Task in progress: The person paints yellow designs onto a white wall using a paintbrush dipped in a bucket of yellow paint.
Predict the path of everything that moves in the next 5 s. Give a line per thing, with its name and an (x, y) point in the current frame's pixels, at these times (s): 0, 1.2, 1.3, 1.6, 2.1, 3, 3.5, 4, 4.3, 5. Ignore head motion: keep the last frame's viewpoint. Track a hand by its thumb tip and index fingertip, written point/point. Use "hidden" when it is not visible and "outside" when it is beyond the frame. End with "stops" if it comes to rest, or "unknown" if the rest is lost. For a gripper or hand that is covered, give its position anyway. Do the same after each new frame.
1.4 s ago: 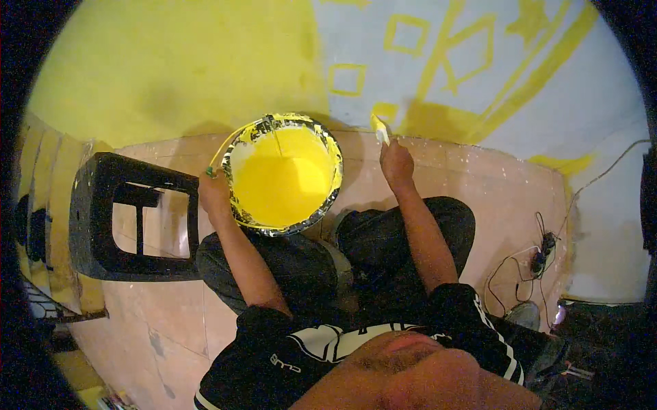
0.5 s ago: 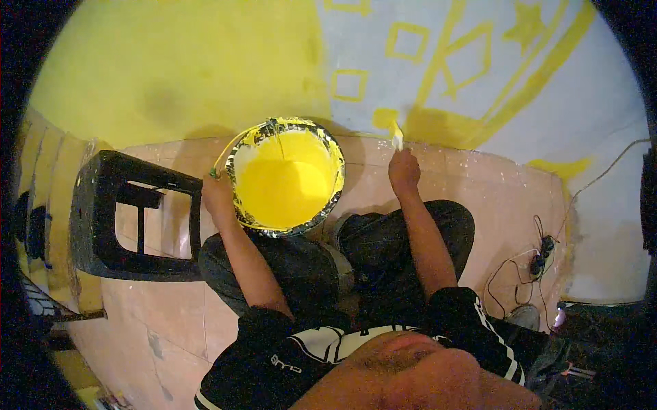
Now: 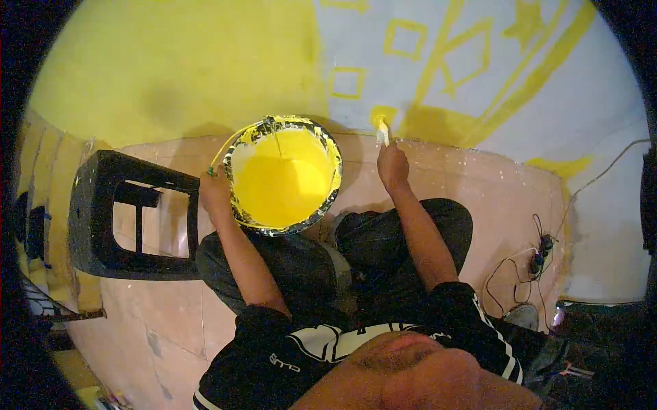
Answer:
paintbrush with red-tipped handle: (385, 134) (381, 132) (382, 127) (359, 102) (360, 94) (369, 106) (355, 100) (362, 96) (375, 98) (371, 105)
right hand: (384, 146)/(391, 148) (382, 143)/(391, 147) (382, 141)/(391, 145) (366, 115)/(376, 119) (367, 107)/(377, 110) (376, 120)/(386, 125) (362, 113)/(369, 116) (368, 108)/(376, 112) (379, 111)/(388, 116) (374, 123)/(381, 128)

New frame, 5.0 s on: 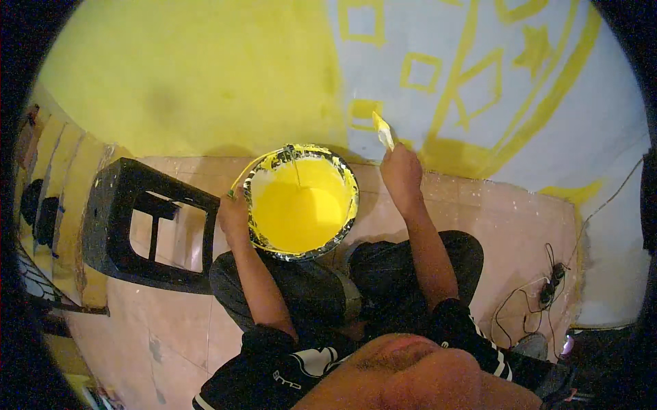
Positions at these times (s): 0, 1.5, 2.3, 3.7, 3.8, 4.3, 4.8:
paintbrush with red-tipped handle: (386, 135) (375, 138) (365, 138) (391, 138) (390, 137) (388, 139) (379, 131)
right hand: (389, 153)/(395, 158) (378, 159)/(383, 161) (367, 157)/(372, 157) (397, 153)/(405, 154) (399, 154)/(405, 158) (396, 151)/(400, 149) (386, 147)/(391, 135)

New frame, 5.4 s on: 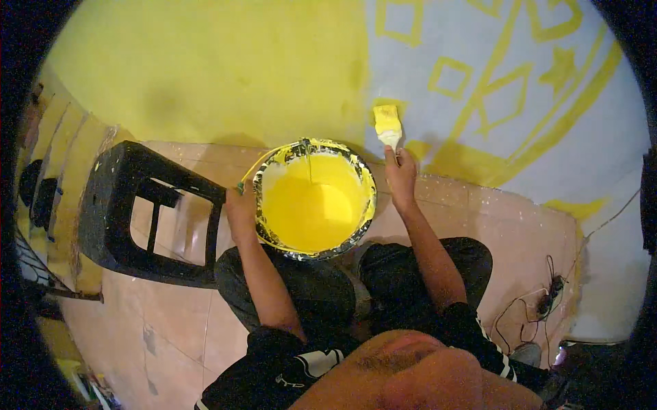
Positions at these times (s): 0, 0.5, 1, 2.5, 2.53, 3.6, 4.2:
paintbrush with red-tipped handle: (390, 135) (401, 144) (402, 149) (370, 178) (366, 179) (337, 186) (332, 189)
black bucket of yellow paint: (314, 200) (310, 203) (314, 202) (320, 197) (319, 197) (326, 189) (330, 187)
left hand: (249, 178)/(242, 188) (245, 180)/(232, 193) (251, 177)/(236, 191) (260, 175)/(249, 184) (260, 174)/(250, 184) (274, 154)/(273, 175) (276, 153)/(284, 173)
right hand: (388, 148)/(389, 153) (399, 153)/(393, 159) (397, 156)/(394, 163) (383, 188)/(385, 184) (380, 188)/(383, 185) (340, 176)/(340, 168) (330, 178)/(329, 171)

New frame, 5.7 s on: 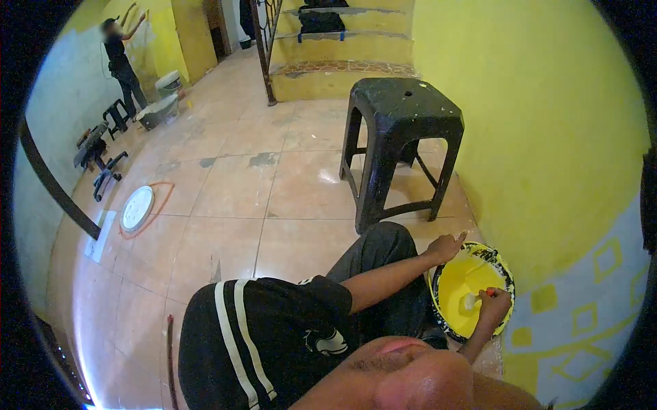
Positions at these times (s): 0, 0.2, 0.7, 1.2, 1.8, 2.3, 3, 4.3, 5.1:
paintbrush with red-tipped handle: (473, 299) (468, 301) (469, 300) (478, 298) (465, 301) (470, 296) (465, 293) (479, 296) (490, 298)
left hand: (466, 234)/(451, 251) (465, 236)/(451, 251) (465, 236)/(451, 250) (466, 240)/(455, 252) (456, 233)/(439, 241) (454, 235)/(442, 236) (454, 245)/(437, 244) (468, 241)/(450, 247) (466, 240)/(448, 247)
right hand: (482, 294)/(490, 293) (480, 298)/(488, 294) (478, 298)/(485, 287) (487, 291)/(496, 284) (477, 290)/(483, 282) (479, 288)/(484, 280) (470, 290)/(475, 283) (486, 291)/(496, 278) (489, 296)/(499, 286)

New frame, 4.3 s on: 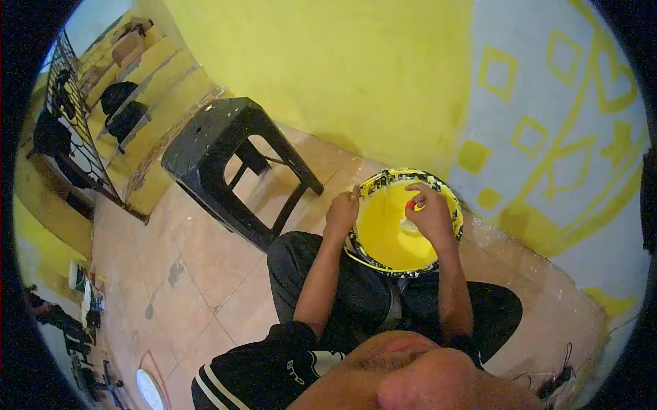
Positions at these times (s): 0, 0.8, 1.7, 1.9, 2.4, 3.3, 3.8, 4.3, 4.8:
paintbrush with red-tipped handle: (410, 219) (422, 210) (427, 209) (425, 217) (407, 214) (434, 211) (417, 210) (441, 180) (460, 161)
right hand: (412, 209)/(410, 191) (419, 210)/(420, 193) (433, 198)/(435, 187) (438, 200)/(443, 191) (429, 202)/(434, 192) (441, 198)/(443, 188) (435, 192)/(439, 187) (477, 173)/(481, 173) (499, 178)/(499, 177)

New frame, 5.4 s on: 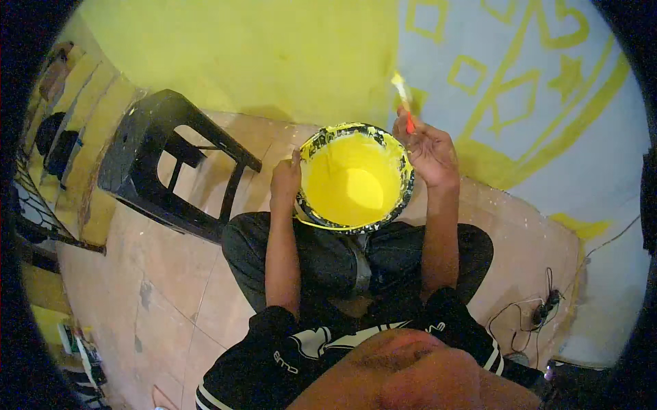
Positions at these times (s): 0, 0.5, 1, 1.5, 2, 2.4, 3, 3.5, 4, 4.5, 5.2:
paintbrush with red-tipped handle: (403, 96) (465, 95) (476, 83) (469, 99) (459, 97) (459, 99) (456, 103) (453, 108) (452, 114) (468, 111) (468, 105)
right hand: (422, 119)/(402, 111) (440, 128)/(443, 110) (469, 89)/(455, 102) (465, 107)/(454, 121) (455, 104)/(445, 121) (456, 105)/(446, 123) (453, 108)/(441, 125) (451, 113)/(440, 130) (451, 120)/(441, 135) (471, 118)/(462, 129) (468, 113)/(459, 120)

